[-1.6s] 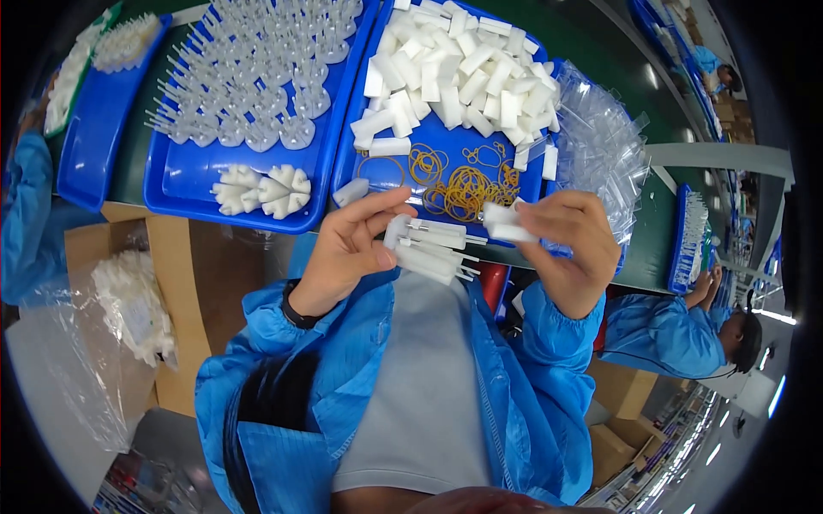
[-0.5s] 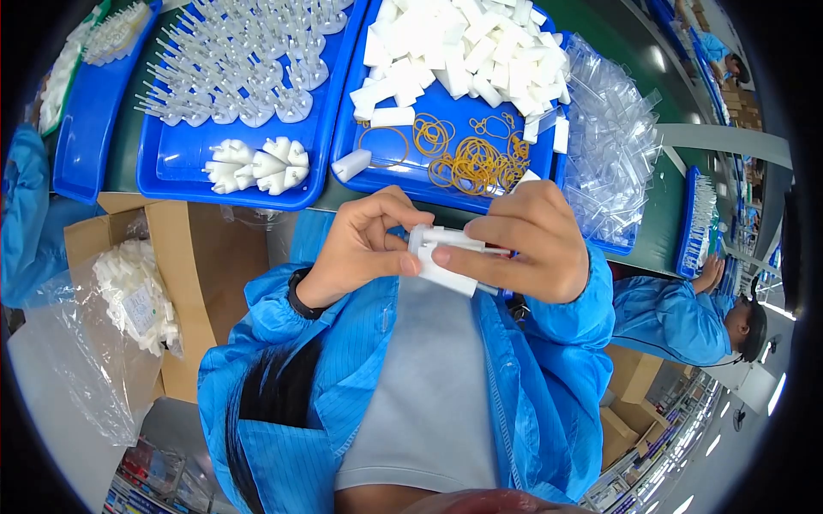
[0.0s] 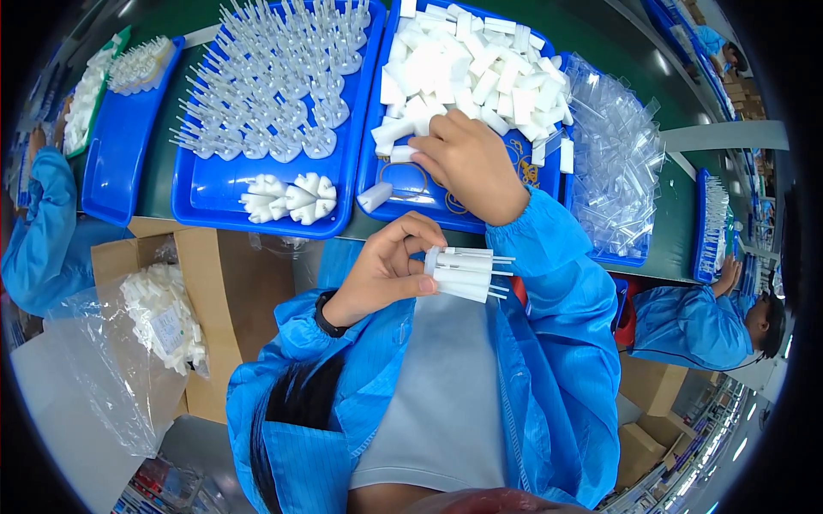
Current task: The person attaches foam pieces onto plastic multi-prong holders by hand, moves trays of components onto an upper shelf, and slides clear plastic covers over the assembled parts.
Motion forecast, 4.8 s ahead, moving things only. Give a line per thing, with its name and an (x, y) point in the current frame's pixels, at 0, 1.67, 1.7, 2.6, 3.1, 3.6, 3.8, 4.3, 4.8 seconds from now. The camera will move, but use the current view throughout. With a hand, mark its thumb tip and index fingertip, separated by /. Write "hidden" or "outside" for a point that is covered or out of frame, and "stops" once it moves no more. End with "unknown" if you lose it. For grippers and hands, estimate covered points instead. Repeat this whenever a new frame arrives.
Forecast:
multi-prong holder with white foam: (460, 272) (451, 259) (451, 261) (453, 242) (449, 238) (461, 239) (458, 259) (252, 345) (206, 202)
white foam piece: (405, 154) (507, 235) (506, 233) (460, 220) hidden hidden hidden hidden hidden
left hand: (437, 287)/(441, 243) (424, 276)/(429, 224) (424, 276)/(429, 224) (427, 267)/(427, 222) (434, 264)/(440, 210) (450, 269)/(450, 211) (445, 285)/(453, 223) (304, 381)/(290, 322) (239, 196)/(204, 176)
right hand: (427, 160)/(419, 143) (534, 256)/(524, 239) (535, 256)/(524, 239) (504, 260)/(495, 225) (480, 258)/(468, 224) (470, 267)/(459, 240) (465, 299)/(458, 254) (518, 299)/(519, 222) (503, 271)/(510, 220)

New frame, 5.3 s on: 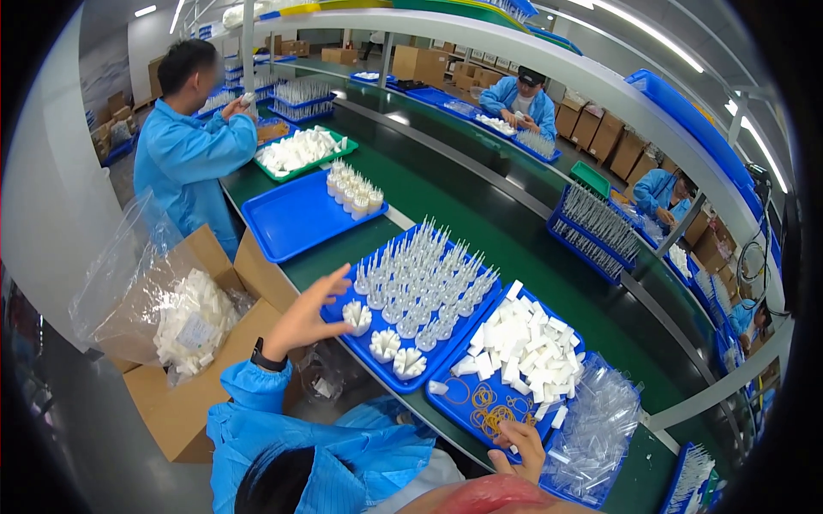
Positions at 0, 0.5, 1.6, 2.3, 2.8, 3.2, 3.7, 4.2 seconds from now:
left hand: (352, 327)/(347, 266) (400, 433)/(396, 412) (413, 436)/(416, 429) (351, 91)/(362, 82) outside outside outside outside
right hand: (487, 453)/(503, 427) (412, 471)/(399, 463) (419, 437)/(433, 418) (424, 393)/(429, 381) (433, 416)/(434, 410) (408, 433)/(404, 431) (375, 442)/(364, 442) (366, 444)/(353, 446)

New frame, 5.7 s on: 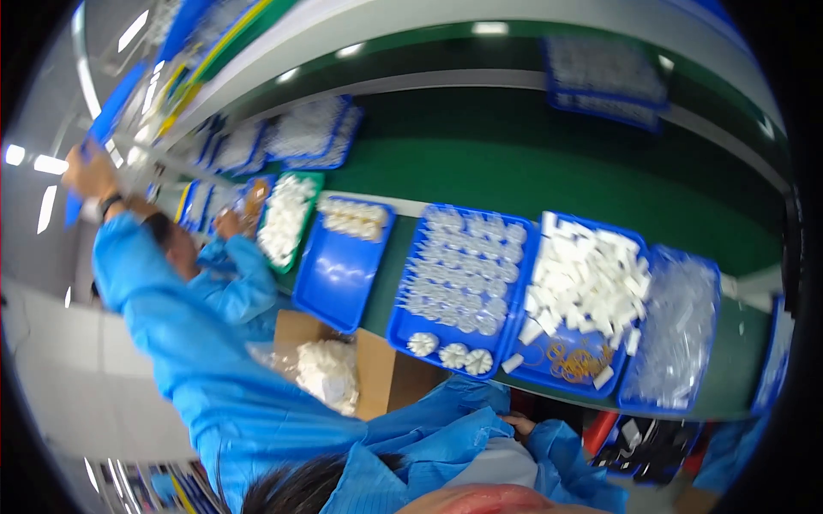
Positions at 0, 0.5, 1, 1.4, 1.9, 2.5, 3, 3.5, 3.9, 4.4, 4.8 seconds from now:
empty blue tray: (105, 126) (198, 321) (511, 410) (601, 454) (709, 439) (730, 362) (723, 375) stops
left hand: (91, 138)/(82, 144) (248, 458)/(234, 464) (385, 496)/(377, 489) (515, 507)/(514, 506) (584, 458)/(602, 447) (556, 394)/(563, 385) (522, 380)/(528, 370) (516, 375)/(521, 366) (516, 377)/(522, 365) (502, 381)/(510, 372) (488, 413)/(501, 398)
right hand: (498, 416)/(492, 413) (515, 416)/(510, 409) (542, 441)/(550, 422) (612, 443)/(630, 428) (692, 448)/(706, 447) (715, 406)/(728, 413) (721, 441)/(745, 424) (530, 396)/(542, 359) (474, 367)/(475, 329) (474, 360)/(472, 331) (487, 371)/(499, 341)

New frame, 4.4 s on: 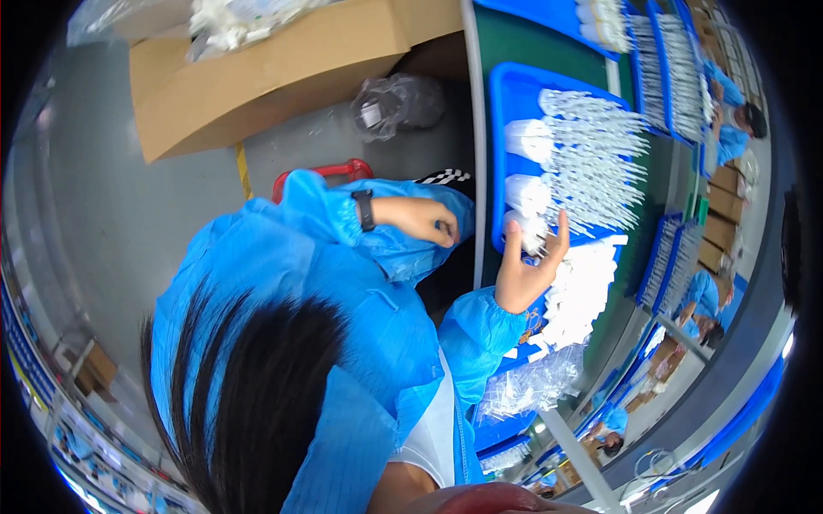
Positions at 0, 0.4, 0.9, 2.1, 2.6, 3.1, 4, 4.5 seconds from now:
multi-prong holder with white foam: (527, 233) (551, 268) (525, 321) (503, 308) (501, 321) (500, 320) (512, 330) (483, 158)
blue tray of clear pronged holders: (710, 326) (710, 326) (710, 326) (710, 326) (710, 326) (710, 326) (710, 326) (690, 261)
left hand: (455, 245)/(459, 241) (471, 290)/(480, 282) (509, 309)/(520, 291) (496, 301)/(511, 284) (494, 313)/(510, 298) (494, 312)/(509, 299) (544, 303)/(543, 311) (512, 100)/(525, 119)
right hand: (521, 225)/(566, 216) (532, 260)/(585, 269) (517, 324)/(563, 323) (553, 371)/(570, 369) (550, 375)/(562, 376) (563, 388)/(571, 390) (658, 291)/(652, 288) (654, 272)/(650, 258)

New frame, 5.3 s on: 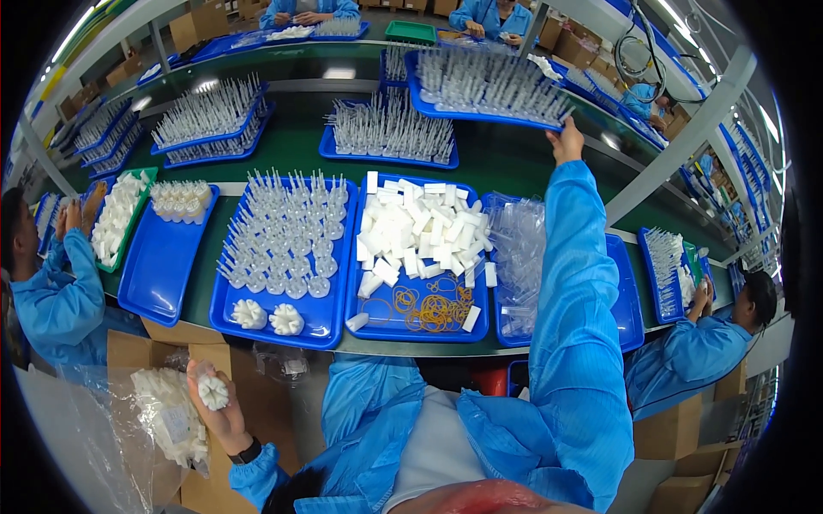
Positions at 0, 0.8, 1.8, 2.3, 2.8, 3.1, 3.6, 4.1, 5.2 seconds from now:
multi-prong holder with white foam: (213, 392) (264, 398) (264, 396) (252, 402) (231, 400) (243, 399) (262, 424) (263, 430) (271, 443)
blue tray of clear pronged holders: (489, 90) (549, 148) (564, 159) (617, 242) stops
left hand: (189, 379)/(194, 359) (243, 386)/(247, 371) (244, 384)/(251, 371) (232, 395)/(236, 376) (222, 400)/(218, 383) (233, 400)/(232, 387) (256, 425)/(255, 417) (258, 434)/(257, 425) (269, 445)/(266, 438)
right hand: (571, 115)/(559, 116) (601, 180)/(590, 179) (602, 155)/(595, 161) (583, 122)/(595, 125) (510, 142)/(496, 119) (425, 158)/(414, 144) (394, 109)/(385, 138) (417, 120)/(403, 146) (463, 133)/(453, 150)

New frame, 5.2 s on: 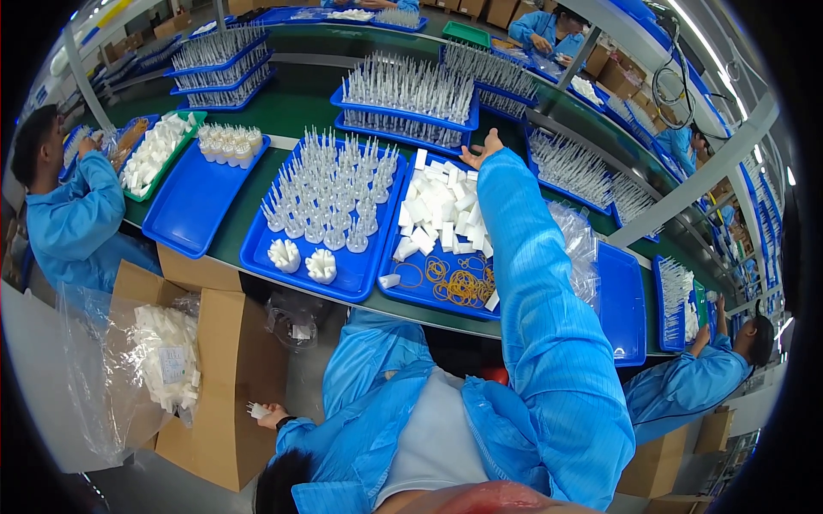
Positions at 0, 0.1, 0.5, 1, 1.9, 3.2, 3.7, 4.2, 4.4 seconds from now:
multi-prong holder with white foam: (259, 411) (257, 427) (261, 431) (259, 416) (262, 427) (269, 404) (279, 426) stops
left hand: (257, 413)/(254, 405) (254, 430)/(252, 420) (261, 434)/(260, 425) (258, 418)/(258, 409) (259, 423)/(260, 414) (267, 408)/(268, 398) (273, 431)/(278, 421) (282, 436)/(287, 428) (277, 431)/(281, 424)
right hand: (494, 128)/(482, 143) (471, 123)/(461, 138) (502, 132)/(492, 146) (510, 121)/(497, 142) (559, 156)/(535, 161) (575, 77)/(580, 68) (364, 93)/(360, 95) (349, 111)/(352, 115) (348, 108)/(353, 112)

